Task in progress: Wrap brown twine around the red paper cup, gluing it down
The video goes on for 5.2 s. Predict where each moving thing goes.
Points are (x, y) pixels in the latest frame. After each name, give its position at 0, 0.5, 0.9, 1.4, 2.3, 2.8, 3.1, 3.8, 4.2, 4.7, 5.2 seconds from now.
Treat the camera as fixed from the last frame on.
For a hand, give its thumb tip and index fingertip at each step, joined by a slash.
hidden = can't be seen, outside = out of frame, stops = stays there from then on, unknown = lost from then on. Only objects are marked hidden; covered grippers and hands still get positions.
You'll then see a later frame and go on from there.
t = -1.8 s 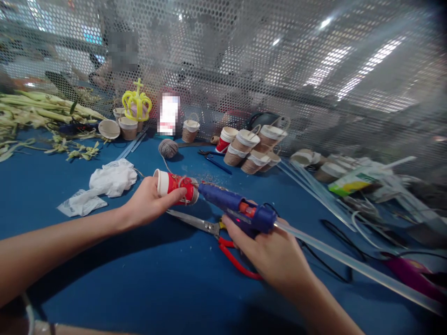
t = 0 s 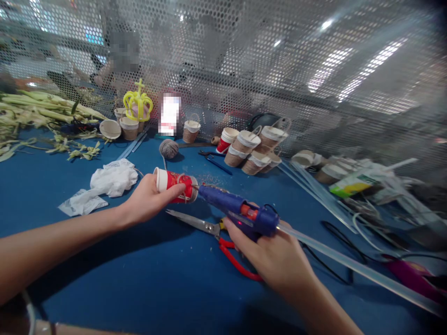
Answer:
red paper cup: (176, 184) (175, 184) (171, 178) (183, 190) (188, 219) (176, 223) (180, 228) (182, 230) stops
blue hot glue gun: (242, 210) (238, 213) (256, 181) (236, 184) hidden hidden hidden hidden (237, 188) stops
left hand: (188, 186)/(189, 192) (183, 178)/(183, 185) (178, 166)/(178, 170) (191, 191)/(182, 200) (198, 219)/(192, 221) (183, 223)/(183, 223) (182, 232)/(181, 229) (185, 241)/(185, 241) (190, 244)/(189, 245) (188, 253)/(185, 249) (188, 245)/(189, 237)
right hand: (230, 215)/(226, 221) (231, 225)/(223, 227) (247, 192)/(248, 197) (234, 185)/(237, 193) (207, 195)/(206, 194) (209, 191)/(211, 196) (208, 190)/(211, 197) (207, 195)/(210, 200) (206, 195)/(209, 201) (200, 203)/(204, 209) (197, 204)/(200, 209)

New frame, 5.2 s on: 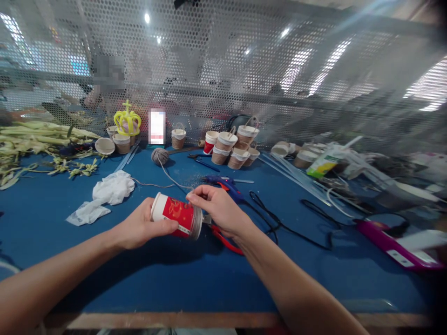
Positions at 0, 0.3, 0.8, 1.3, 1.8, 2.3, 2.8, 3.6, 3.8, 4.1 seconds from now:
red paper cup: (177, 216) (168, 201) (165, 199) (166, 200) (166, 200) (166, 201) (166, 201) (167, 194) (171, 198) (171, 200)
left hand: (181, 227)/(182, 222) (173, 201)/(174, 198) (172, 198)/(176, 195) (172, 200)/(177, 196) (174, 200)/(179, 196) (173, 198)/(176, 195) (171, 197)/(174, 196) (171, 188)/(174, 190) (176, 196)/(179, 199) (178, 197)/(176, 203)
right hand: (186, 196)/(190, 201) (194, 184)/(195, 196) (184, 201)/(186, 203) (185, 202)/(187, 205) (184, 200)/(189, 206) (186, 197)/(189, 204) (183, 203)/(188, 204) (195, 193)/(193, 192) (195, 194)/(183, 183) (195, 188)/(182, 179)

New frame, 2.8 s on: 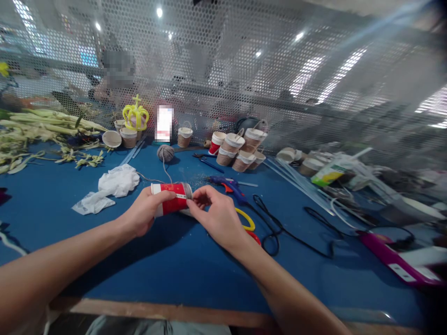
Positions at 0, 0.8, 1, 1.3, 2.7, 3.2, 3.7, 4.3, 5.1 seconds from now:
red paper cup: (172, 197) (174, 190) (178, 194) (178, 196) (176, 178) (172, 182) stops
blue hot glue gun: (228, 183) (228, 183) (228, 183) (228, 183) (231, 168) (220, 191) (216, 199) (213, 203) (213, 198)
left hand: (178, 194)/(180, 193) (179, 184)/(181, 187) (184, 193)/(185, 196) (185, 194)/(182, 200) (181, 167)/(180, 175) (176, 175)/(173, 185) stops
right hand: (189, 201)/(194, 202) (203, 191)/(200, 190) (203, 192)/(190, 180) (203, 187)/(190, 177) (232, 179)/(232, 177) (209, 193)/(207, 199) (212, 204)/(207, 205) (208, 204)/(211, 207) unknown

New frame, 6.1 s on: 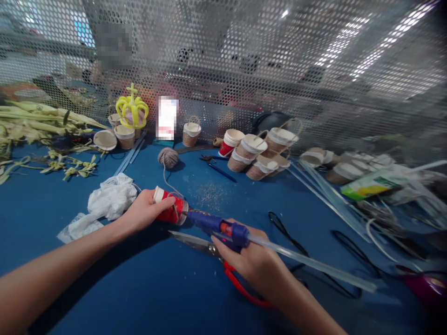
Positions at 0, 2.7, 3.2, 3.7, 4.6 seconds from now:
blue hot glue gun: (221, 229) (225, 216) (223, 224) (221, 233) (225, 216)
left hand: (176, 199)/(174, 211) (177, 205)/(175, 215) (178, 203)/(175, 213) (177, 202)/(176, 214) (177, 208)/(175, 217)
right hand: (219, 235)/(218, 240) (216, 226)/(227, 239) unknown

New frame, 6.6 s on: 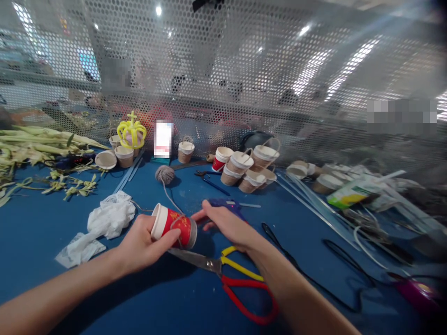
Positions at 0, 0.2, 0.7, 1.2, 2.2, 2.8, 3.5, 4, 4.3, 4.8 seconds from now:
red paper cup: (174, 227) (179, 236) (174, 237) (175, 232) (177, 239) (177, 238) (177, 238) (177, 238) (176, 238) (164, 217)
left hand: (179, 231)/(167, 248) (181, 244)/(166, 259) (181, 243)/(176, 259) (181, 227)/(180, 231) (184, 234)/(180, 238) (184, 237)/(179, 242) (183, 248)/(170, 259) (181, 249)/(171, 263) (181, 247)/(174, 252) (168, 204)/(168, 211)
right hand: (202, 201)/(193, 221) (189, 201)/(170, 217) (172, 235)/(173, 228) (195, 207)/(198, 204) (198, 203)/(193, 201) (197, 204)/(193, 202) (191, 213)/(187, 211) (189, 217)/(185, 214) (191, 211)/(184, 207) (179, 227)/(184, 221)

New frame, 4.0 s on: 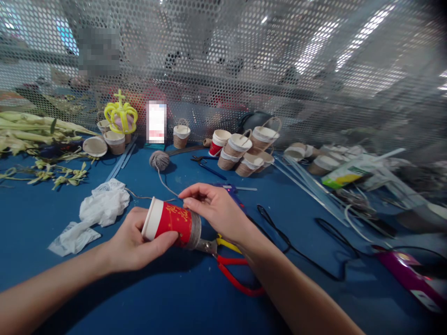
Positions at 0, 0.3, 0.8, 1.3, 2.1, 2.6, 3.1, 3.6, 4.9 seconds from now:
red paper cup: (172, 223) (171, 223) (158, 203) (159, 204) (166, 202) (168, 209) (168, 212) (163, 206) (163, 202)
blue hot glue gun: (230, 189) (230, 189) (230, 189) (230, 189) (230, 189) (230, 189) (230, 189) (224, 191) (223, 214)
left hand: (176, 234)/(166, 248) (176, 232)/(169, 237) (163, 190)/(163, 196) (164, 191)/(164, 196) (173, 205)/(176, 201) (173, 206)/(174, 208) (173, 203)/(171, 211) (169, 198)/(166, 207) (170, 203)/(170, 212)
right hand: (185, 202)/(180, 199) (187, 196)/(180, 192) (174, 213)/(180, 206) (181, 210)/(178, 209) (190, 198)/(192, 203) (196, 196)/(187, 192) (193, 194)/(181, 187) (230, 203)/(236, 203) (211, 228)/(210, 233)

